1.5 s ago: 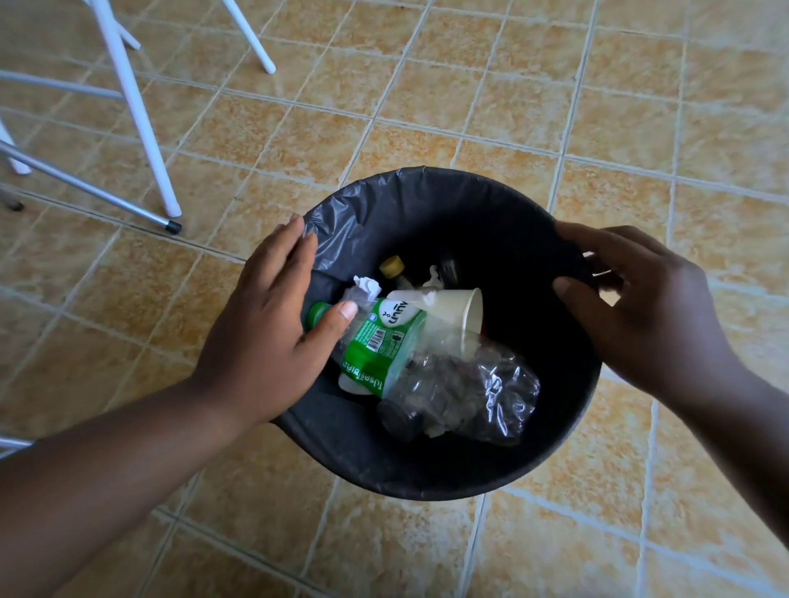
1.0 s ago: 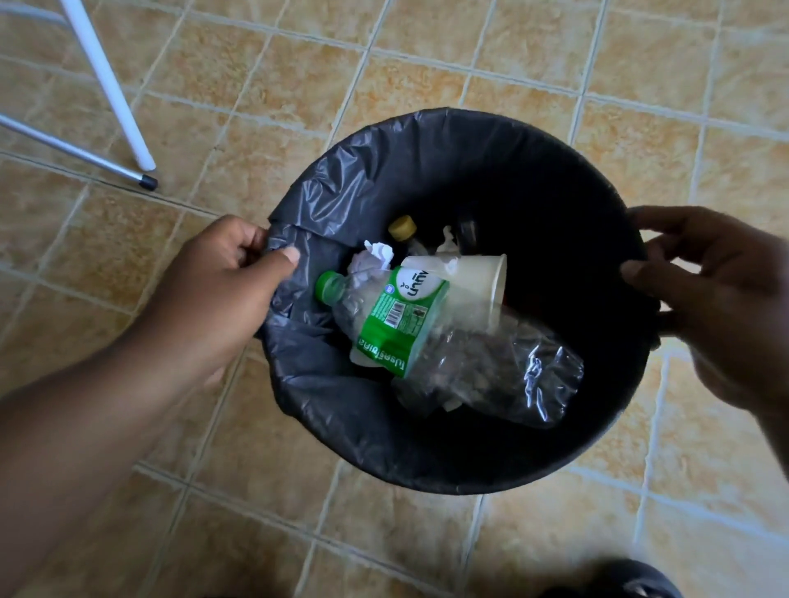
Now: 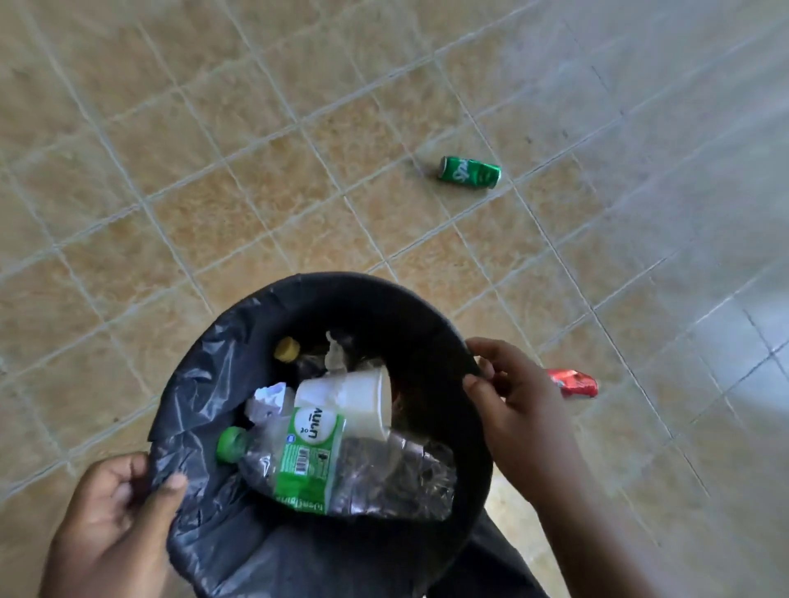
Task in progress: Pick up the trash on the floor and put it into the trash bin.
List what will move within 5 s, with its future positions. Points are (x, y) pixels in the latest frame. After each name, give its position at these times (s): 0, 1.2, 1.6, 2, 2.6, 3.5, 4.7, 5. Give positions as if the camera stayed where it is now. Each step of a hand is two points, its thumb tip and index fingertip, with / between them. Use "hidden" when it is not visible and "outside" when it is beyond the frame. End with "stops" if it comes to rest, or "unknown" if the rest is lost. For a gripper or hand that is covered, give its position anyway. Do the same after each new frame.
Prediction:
trash bin with black liner: (323, 438) (623, 242) (644, 245) stops
red Coca-Cola can: (571, 383) (571, 383) (571, 383) (571, 383) (571, 383) (571, 383) (599, 367) (750, 330)
left hand: (177, 475)/(167, 465) (570, 186)/(585, 179) (600, 179)/(615, 182) (622, 172)/(623, 170) (630, 205)/(653, 164) (633, 219)/(652, 174) stops
right hand: (465, 382)/(456, 354) (646, 316)/(662, 293) (674, 309)/(682, 292) (681, 304)/(687, 292) (668, 287)/(704, 280) (663, 282)/(707, 281) (594, 383)/(620, 364) (726, 334)/(754, 349)

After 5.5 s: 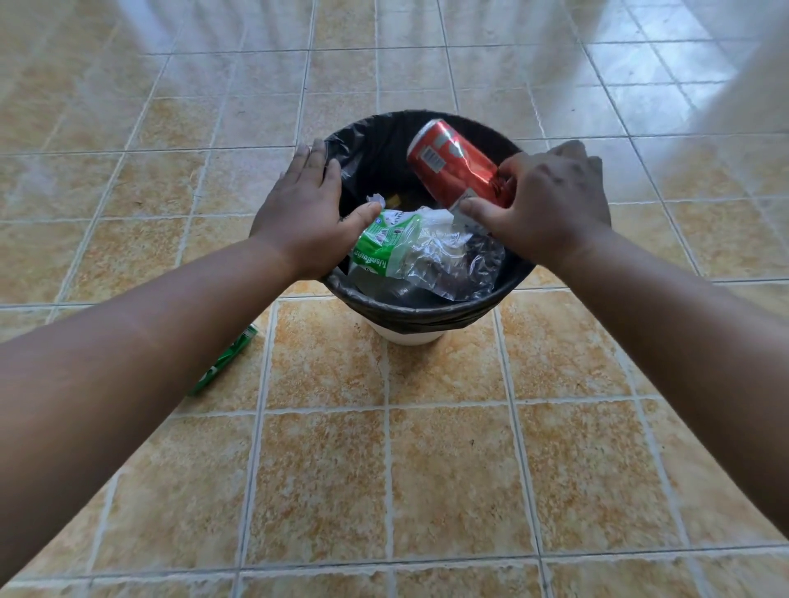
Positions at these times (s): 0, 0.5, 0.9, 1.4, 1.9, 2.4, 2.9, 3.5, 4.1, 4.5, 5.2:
green Sprite can: (226, 359) (226, 359) (226, 359) (226, 359) (216, 349) (210, 191) (367, 156) (380, 188) (373, 191) stops
left hand: (375, 201)/(331, 151) (374, 201)/(331, 151) (373, 200)/(331, 150) (253, 261)/(228, 246) (206, 374)/(188, 348) (230, 221)/(190, 209) (370, 165)/(334, 135) (358, 156)/(342, 162) (337, 171)/(314, 145) (335, 168)/(322, 150) (303, 184)/(300, 190)
right hand: (461, 199)/(505, 182) (476, 194)/(503, 153) (471, 197)/(499, 152) (472, 195)/(497, 157) (473, 194)/(497, 156) (473, 194)/(494, 156) (473, 194)/(496, 157) (474, 193)/(494, 159) (473, 197)/(496, 159) (481, 192)/(505, 141) (539, 189)/(537, 193)

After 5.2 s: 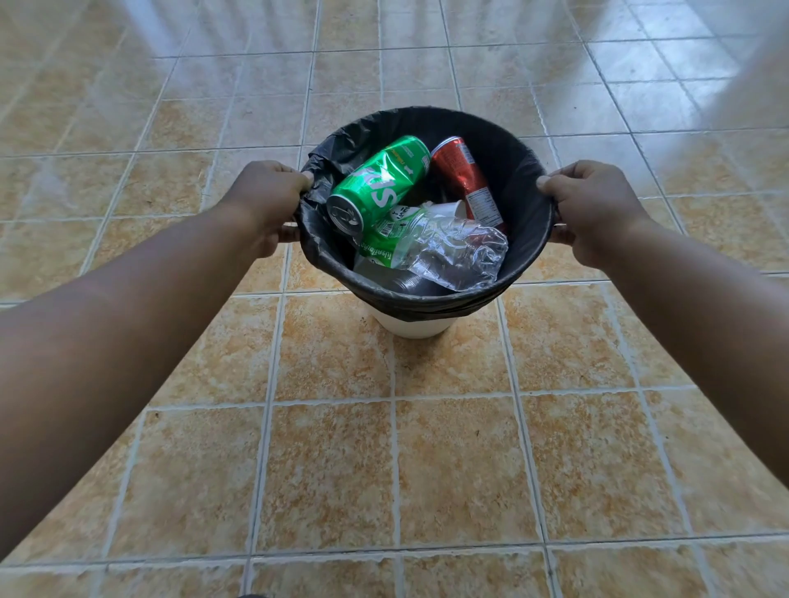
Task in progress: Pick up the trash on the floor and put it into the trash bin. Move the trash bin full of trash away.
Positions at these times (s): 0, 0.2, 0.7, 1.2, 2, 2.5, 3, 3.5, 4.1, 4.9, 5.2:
trash bin with black liner: (425, 219) (425, 218) (427, 257) (506, 509) hidden hidden hidden hidden hidden hidden hidden
left hand: (312, 178)/(309, 184) (310, 177)/(309, 180) (296, 232)/(294, 239) outside unknown
right hand: (541, 181)/(540, 186) (542, 179)/(541, 182) (566, 230)/(568, 226) outside unknown

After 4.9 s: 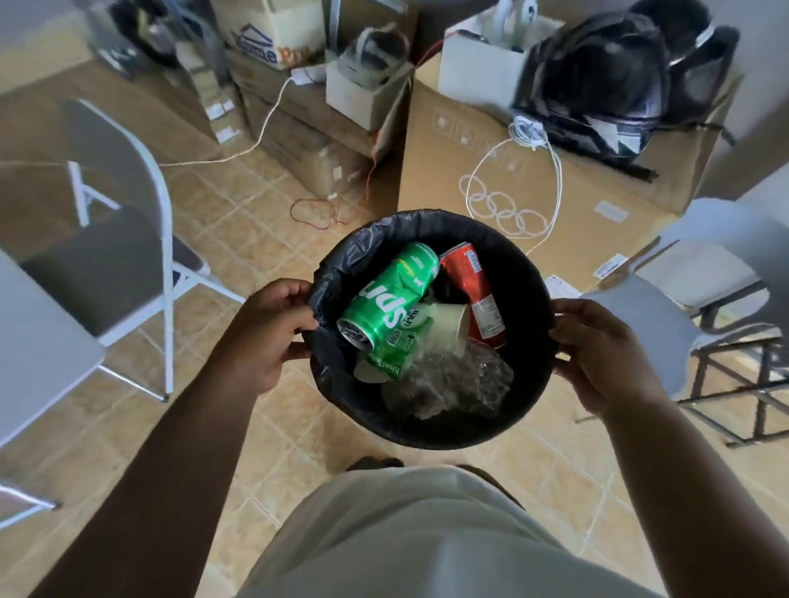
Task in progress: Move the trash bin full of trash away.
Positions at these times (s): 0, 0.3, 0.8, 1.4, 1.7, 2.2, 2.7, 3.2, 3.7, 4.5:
trash bin with black liner: (432, 329) (388, 266) (354, 154) (269, 84) (219, 47) (168, 6) outside outside outside outside
left hand: (311, 323)/(324, 296) (278, 280)/(288, 257) (265, 187)/(268, 163) (194, 116)/(191, 95) (142, 72)/(139, 52) (98, 28)/(94, 11) outside outside outside outside
right hand: (551, 337)/(543, 313) (488, 252)/(477, 233) (430, 134)/(418, 117) (335, 65)/(319, 44) (283, 23)/(273, 17) outside outside outside outside outside

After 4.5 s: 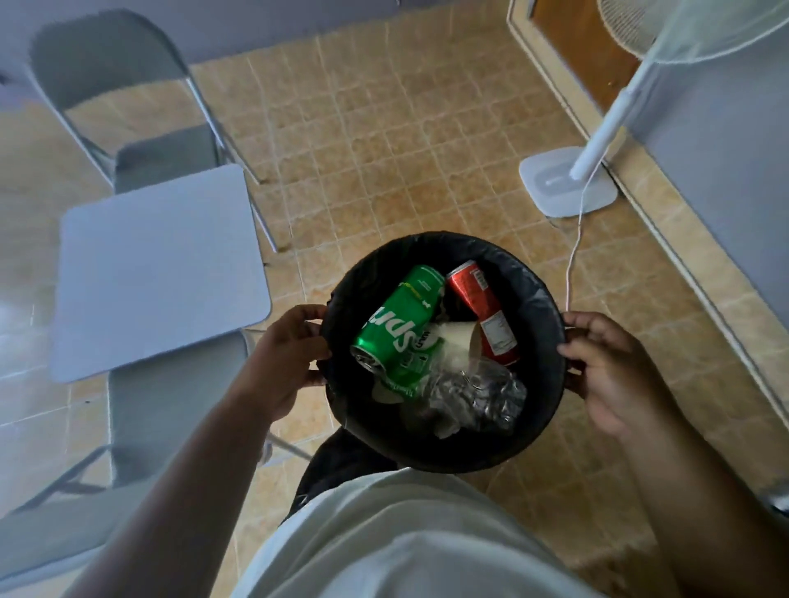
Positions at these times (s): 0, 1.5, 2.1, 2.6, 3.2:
trash bin with black liner: (444, 351) (342, 205) (330, 264) (312, 272) (309, 271)
left hand: (328, 355)/(338, 320) (305, 251)/(295, 232) (304, 296)/(296, 286) (292, 304)/(283, 295) (289, 300)/(278, 300)
right hand: (559, 346)/(554, 320) (386, 180)/(375, 167) (364, 243)/(356, 236) (344, 252)/(336, 247) (334, 248)/(333, 244)

